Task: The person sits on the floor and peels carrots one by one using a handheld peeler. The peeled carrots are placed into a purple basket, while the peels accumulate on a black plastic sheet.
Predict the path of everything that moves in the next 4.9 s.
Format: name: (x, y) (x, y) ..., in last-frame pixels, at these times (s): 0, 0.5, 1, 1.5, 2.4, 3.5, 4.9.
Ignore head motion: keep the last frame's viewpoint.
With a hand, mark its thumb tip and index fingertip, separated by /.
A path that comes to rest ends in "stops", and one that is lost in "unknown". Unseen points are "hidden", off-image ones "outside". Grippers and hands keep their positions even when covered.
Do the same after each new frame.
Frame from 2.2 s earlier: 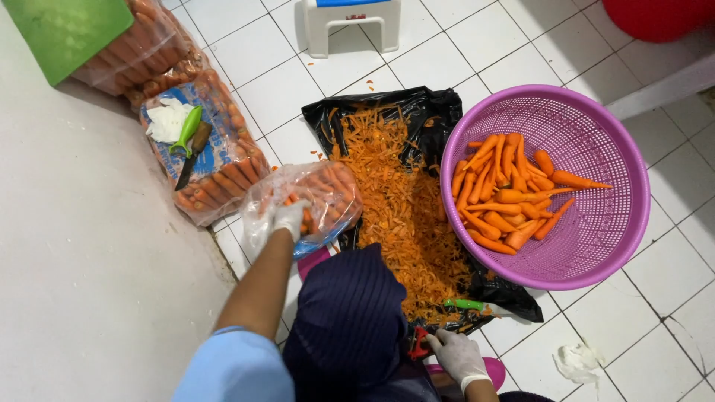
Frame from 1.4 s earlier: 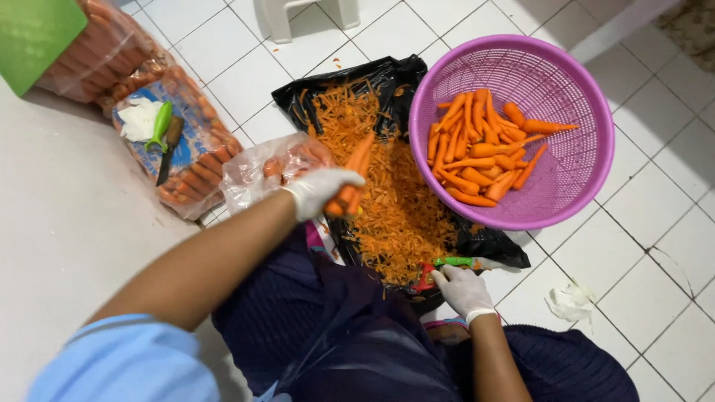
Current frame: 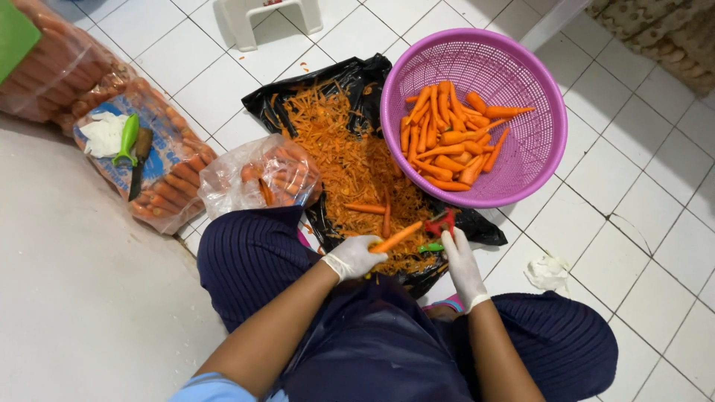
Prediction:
red handheld peeler: (441, 223) (434, 244) (414, 245) (401, 248) (446, 244) (431, 243) (438, 238)
long tapered carrot: (397, 237) (395, 248) (388, 250) (384, 248) (392, 237) (392, 246) (391, 238)
left hand: (390, 258)/(382, 247) (377, 262)/(381, 251) (375, 260)/(376, 250) (378, 259)/(374, 245) (378, 251)/(371, 239) (379, 264)/(373, 250) (376, 250)/(371, 238)
right hand: (440, 231)/(440, 225) (439, 244)/(450, 243) (417, 242)/(427, 241) (405, 245)/(415, 243) (450, 239)/(460, 247) (437, 242)/(446, 242) (439, 235)/(453, 243)

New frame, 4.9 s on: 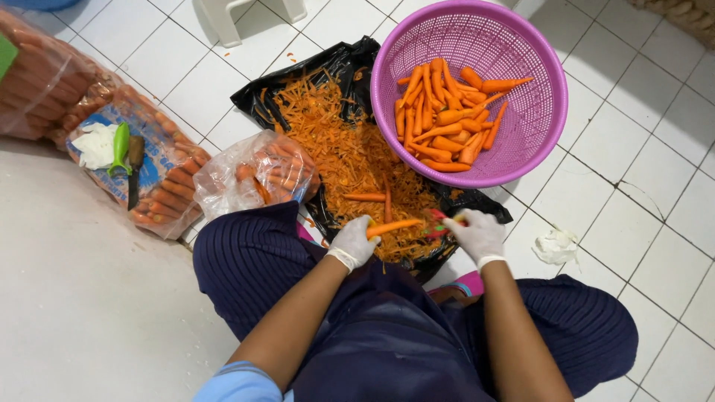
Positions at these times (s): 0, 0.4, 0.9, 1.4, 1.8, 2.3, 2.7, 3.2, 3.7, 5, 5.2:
red handheld peeler: (439, 223) (437, 230) (412, 232) (395, 235) (446, 225) (459, 234) (429, 217) (398, 225) (426, 219) (394, 237) (438, 223)
long tapered carrot: (392, 227) (394, 231) (388, 233) (385, 236) (392, 225) (392, 224) (383, 197) (367, 208) (396, 238) (385, 239) (384, 235)
left hand: (378, 240)/(372, 228) (376, 244)/(373, 233) (378, 246)/(373, 232) (380, 242)/(378, 232) (378, 238)/(371, 227) (372, 236)/(367, 224) (379, 213)/(381, 215) (370, 203)/(343, 185) (390, 247)/(380, 245) (384, 246)/(379, 242) (377, 247)/(374, 244)
right hand: (440, 220)/(455, 227) (443, 227)/(457, 229) (415, 228)/(428, 229) (398, 230)/(410, 233) (451, 224)/(462, 228) (466, 228)/(481, 234) (433, 223)/(431, 233) (386, 238)/(392, 240) (431, 226)/(438, 222) (398, 240)/(416, 234) (439, 222)/(456, 223)

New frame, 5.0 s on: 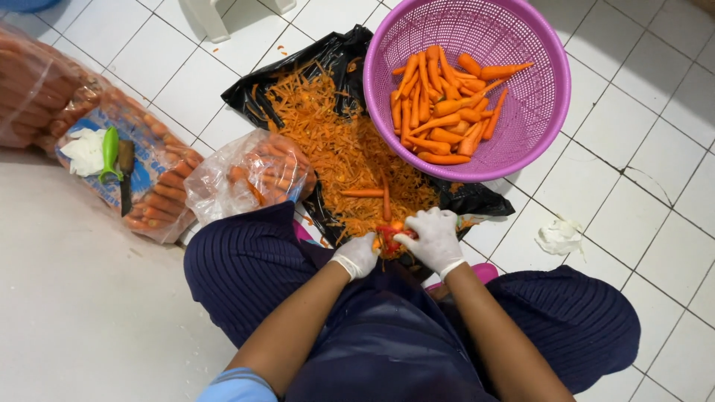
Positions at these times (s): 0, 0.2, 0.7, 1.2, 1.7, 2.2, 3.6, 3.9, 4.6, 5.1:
red handheld peeler: (391, 236) (435, 220) (419, 223) (405, 230) (393, 233) (414, 222) (412, 225) (418, 222) (405, 230) (448, 220)
right hand: (395, 239)/(413, 232) (436, 219)/(454, 220) (424, 223)/(438, 222) (408, 229)/(422, 224) (398, 235)/(413, 229) (419, 220)/(434, 222) (416, 224)/(430, 221) (421, 223)/(437, 222) (410, 227)/(425, 224) (450, 216)/(468, 222)

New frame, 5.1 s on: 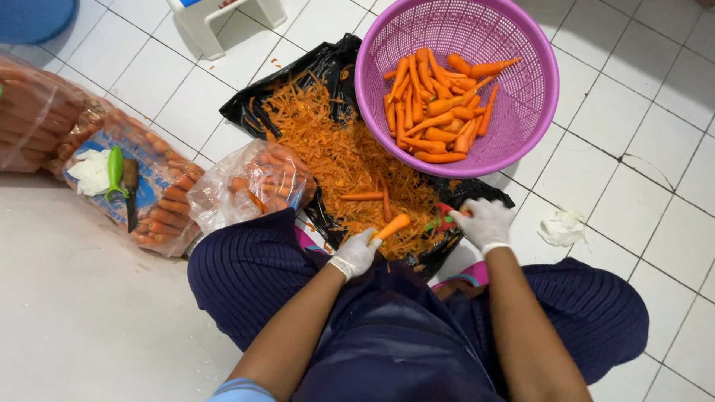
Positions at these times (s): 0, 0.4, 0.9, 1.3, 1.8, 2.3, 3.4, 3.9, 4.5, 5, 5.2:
red handheld peeler: (446, 217) (411, 226) (415, 223) (409, 221) (416, 220) (403, 231) (388, 229) (410, 227) (422, 229) (413, 235) (425, 230)
long tapered carrot: (389, 229) (388, 232) (392, 233) (387, 231) (389, 230) (385, 236) (373, 234) (377, 236) (379, 241) (383, 244) (378, 235)
left hand: (380, 238)/(377, 233) (382, 238)/(381, 238) (385, 245)/(383, 237) (382, 237)/(385, 235) (395, 246)/(390, 229) (396, 245)/(387, 240) (388, 232)/(379, 238) (389, 243)/(382, 243) (394, 255)/(386, 252) (397, 258)/(390, 253) (394, 249)/(379, 233)
right hand: (447, 213)/(466, 217) (413, 222)/(429, 218) (417, 219)/(433, 216) (414, 219)/(429, 218) (422, 217)/(434, 222) (405, 225)/(424, 226) (388, 222)/(410, 222) (409, 223)/(427, 220) (423, 224)/(441, 223) (414, 229)/(430, 224) (426, 227)/(446, 226)

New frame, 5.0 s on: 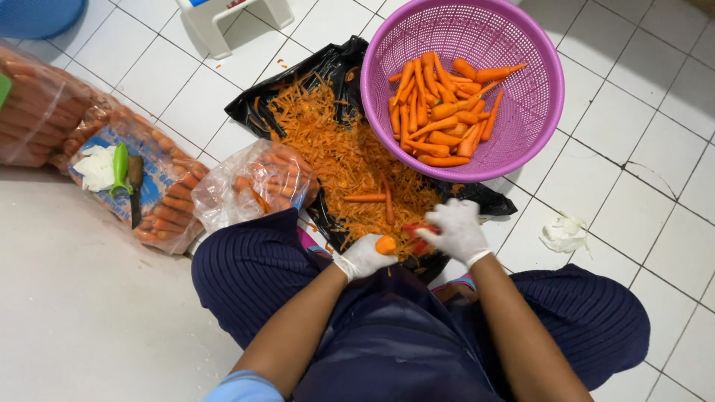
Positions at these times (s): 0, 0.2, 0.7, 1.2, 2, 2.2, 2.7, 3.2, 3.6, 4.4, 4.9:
red handheld peeler: (416, 238) (427, 233) (404, 232) (406, 228) (399, 236) (431, 229) (425, 223) (414, 232) (423, 230) (419, 236) (404, 237)
left hand: (399, 260)/(392, 255) (396, 251)/(382, 235) (395, 245)/(388, 238) (393, 245)/(387, 242) (396, 263)/(389, 258) (396, 264)/(384, 262) (397, 249)/(386, 232) (390, 243)/(382, 244) (392, 242)/(384, 244) (379, 245)/(382, 235) (389, 248)/(384, 246)
right hand: (417, 232)/(432, 227) (429, 230)/(448, 229) (402, 226)/(425, 229) (404, 224)/(428, 222) (399, 230)/(425, 229) (431, 227)/(451, 225) (425, 217)/(447, 223) (412, 228)/(433, 228) (421, 226)/(442, 227) (415, 231)/(435, 231) (405, 230)/(429, 233)

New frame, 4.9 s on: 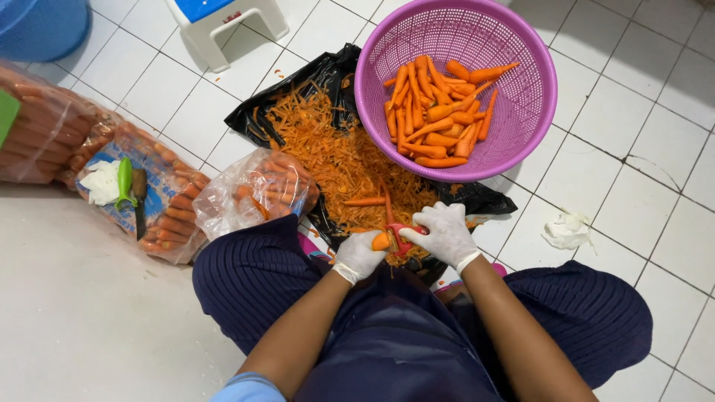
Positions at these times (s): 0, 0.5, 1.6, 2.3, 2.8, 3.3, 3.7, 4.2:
red handheld peeler: (400, 238) (428, 237) (432, 224) (415, 224) (430, 202) (411, 219) (445, 215) (445, 224)
long tapered carrot: (381, 241) (379, 249) (429, 70) stops
slender orange carrot: (389, 209) (389, 209) (389, 209) (397, 213) (403, 216) (385, 231) (388, 236) (394, 241)
left hand: (386, 249)/(382, 248) (397, 267)/(388, 266) (380, 174)/(374, 169) (386, 210)/(394, 202) (397, 216)/(397, 218) (399, 235)/(395, 222) (381, 248)/(385, 238) (385, 256)/(386, 245)
right hand: (401, 231)/(425, 233) (425, 234)/(445, 230) (435, 211)/(452, 218) (420, 217)/(436, 225) (430, 190)/(449, 197) (412, 220)/(426, 213) (449, 211)/(460, 206) (443, 219)/(455, 215)

